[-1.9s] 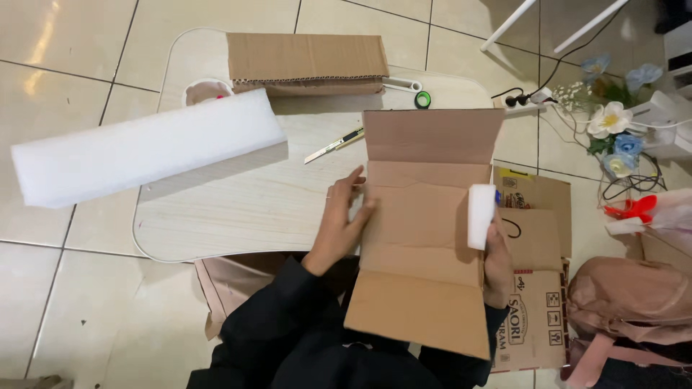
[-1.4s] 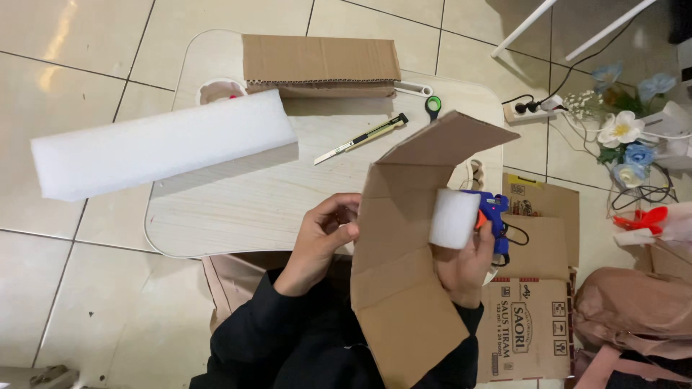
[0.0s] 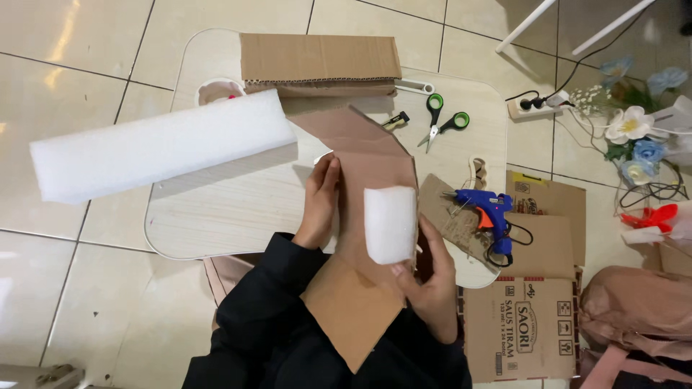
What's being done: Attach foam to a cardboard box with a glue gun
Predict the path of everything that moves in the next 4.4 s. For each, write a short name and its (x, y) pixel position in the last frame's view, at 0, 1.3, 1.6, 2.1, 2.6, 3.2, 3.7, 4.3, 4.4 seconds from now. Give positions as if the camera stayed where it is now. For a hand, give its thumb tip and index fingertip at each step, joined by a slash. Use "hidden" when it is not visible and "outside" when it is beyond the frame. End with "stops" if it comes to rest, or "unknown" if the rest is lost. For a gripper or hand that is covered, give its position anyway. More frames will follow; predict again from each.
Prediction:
folded cardboard sheet with small white foam block attached: (370, 229) (389, 222) (392, 221) (372, 225) (367, 217) stops
left hand: (334, 160)/(347, 156) (387, 238)/(366, 163) (383, 239)/(367, 165) (377, 210)/(365, 173) (378, 227)/(351, 170) (375, 222)/(335, 156) (378, 221)/(338, 157) (369, 220)/(358, 163) (369, 220)/(359, 162)
right hand: (397, 261)/(420, 214) (419, 271)/(425, 215) (422, 269)/(424, 217) (402, 265)/(399, 197) (361, 255)/(376, 192) (355, 253)/(375, 191) (366, 253)/(379, 188) (373, 251)/(389, 184) (373, 252)/(389, 185)

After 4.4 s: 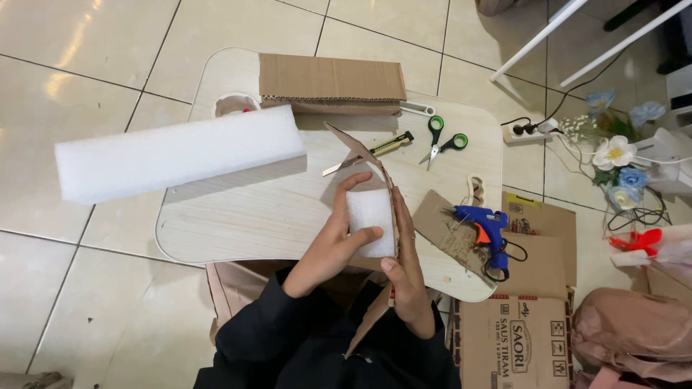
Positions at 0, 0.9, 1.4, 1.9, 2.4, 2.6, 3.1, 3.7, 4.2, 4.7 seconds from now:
folded cardboard sheet with small white foam block attached: (378, 227) (391, 225) (392, 224) (395, 223) (397, 221) (397, 221) (395, 230) (353, 247) (346, 251) (351, 272)
left hand: (379, 227)/(370, 174) (389, 224)/(384, 179) (398, 222)/(377, 164) (397, 220)/(379, 166) (401, 220)/(380, 165) (402, 219)/(382, 164) (375, 207)/(377, 157) (307, 205)/(296, 191) (313, 217)/(298, 193) (308, 228)/(319, 208)
right hand: (383, 256)/(397, 195) (403, 250)/(410, 196) (402, 252)/(413, 197) (403, 252)/(416, 197) (408, 251)/(419, 196) (406, 251)/(419, 197) (421, 248)/(423, 197) (409, 253)/(417, 206) (378, 224)/(399, 188) (373, 225)/(384, 194)

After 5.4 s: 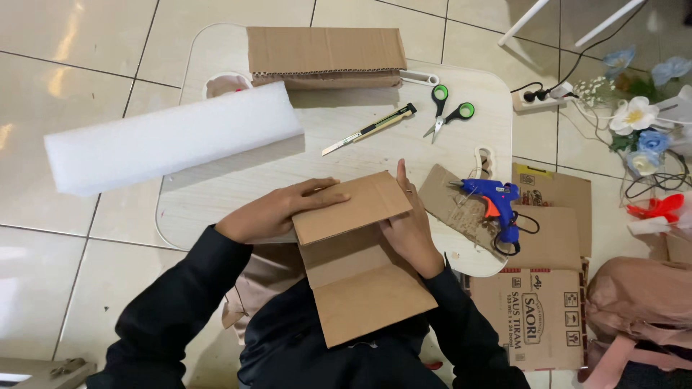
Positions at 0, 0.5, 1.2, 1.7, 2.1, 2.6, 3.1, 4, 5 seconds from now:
folded cardboard sheet with small white foam block attached: (357, 254) (358, 253) (361, 257) (380, 260) (405, 235) (388, 198) (399, 187) (386, 213) (389, 202)
left hand: (305, 218)/(348, 197) (392, 202)/(377, 173) (390, 210)/(385, 166) (389, 209)/(388, 177) (387, 244)/(367, 177) (376, 230)/(351, 156) (368, 224)/(357, 153) (308, 173)/(327, 152) (314, 211)/(316, 209)
right hand: (383, 216)/(404, 161) (378, 213)/(391, 168) (406, 219)/(394, 189) (405, 210)/(394, 186) (419, 232)/(409, 188) (384, 207)/(378, 173) (453, 176)/(458, 152) (398, 143)/(393, 143) (344, 191)/(335, 183)

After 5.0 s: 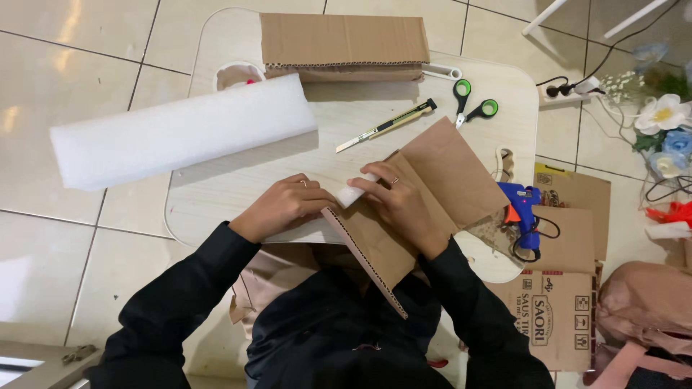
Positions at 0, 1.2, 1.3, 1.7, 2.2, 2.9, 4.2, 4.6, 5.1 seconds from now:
left hand: (330, 213)/(332, 211) (345, 218)/(349, 194) (347, 212)/(350, 189) (348, 208)/(345, 196) (348, 206)/(349, 196) (367, 185)/(351, 182) (335, 212)/(358, 194) (345, 202)/(358, 180) (343, 194)/(367, 185)
right hand: (362, 192)/(352, 183) (366, 191)/(353, 183) (361, 193)/(349, 180) (362, 188)/(351, 168) (365, 194)/(359, 173) (368, 190)/(360, 168) (364, 189)/(355, 180) (367, 187)/(360, 178) (367, 187)/(361, 179)

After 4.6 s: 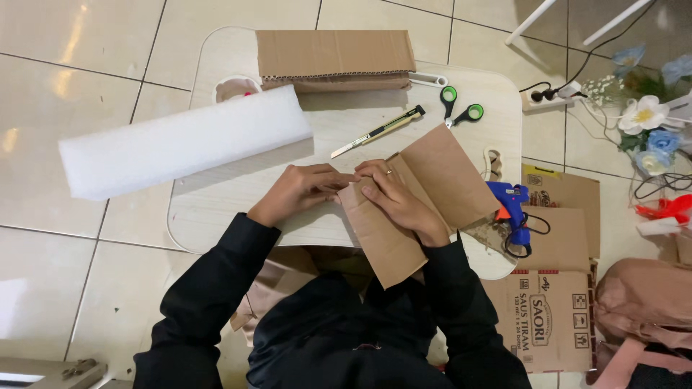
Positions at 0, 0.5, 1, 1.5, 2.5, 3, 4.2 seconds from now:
folded cardboard sheet with small white foam block attached: (411, 203) (412, 201) (412, 202) (415, 200) (417, 157) stops
left hand: (342, 202)/(353, 181) (340, 194)/(362, 184) (344, 197)/(360, 189) (348, 210)/(370, 196) (369, 219)/(389, 187) (372, 214)/(388, 195) (372, 213)/(388, 193)
right hand: (362, 187)/(356, 179) (362, 187)/(357, 181) (360, 188)/(356, 184) (365, 186)/(355, 150) (380, 223)/(386, 179) (376, 222)/(387, 182) (420, 209)/(447, 183)

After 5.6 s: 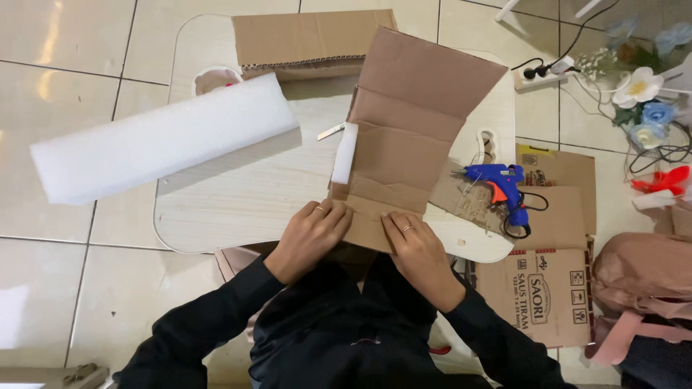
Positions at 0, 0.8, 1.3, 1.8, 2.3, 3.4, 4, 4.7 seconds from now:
folded cardboard sheet with small white foam block attached: (402, 146) (401, 149) (397, 138) (400, 136) (399, 136) (380, 139) (367, 143) (360, 133)
left hand: (344, 216)/(343, 221) (355, 212)/(357, 217) (346, 205)/(352, 205) (355, 208)/(356, 208) (360, 211)/(359, 212) (391, 217)/(385, 202) (341, 209)/(341, 157) (347, 203)/(342, 161)
right hand: (393, 243)/(383, 218) (394, 226)/(391, 224) (385, 217)/(382, 207) (411, 233)/(410, 214) (421, 223)/(418, 220) (414, 220)/(420, 214) (419, 213)/(422, 201) (402, 154)/(394, 147)

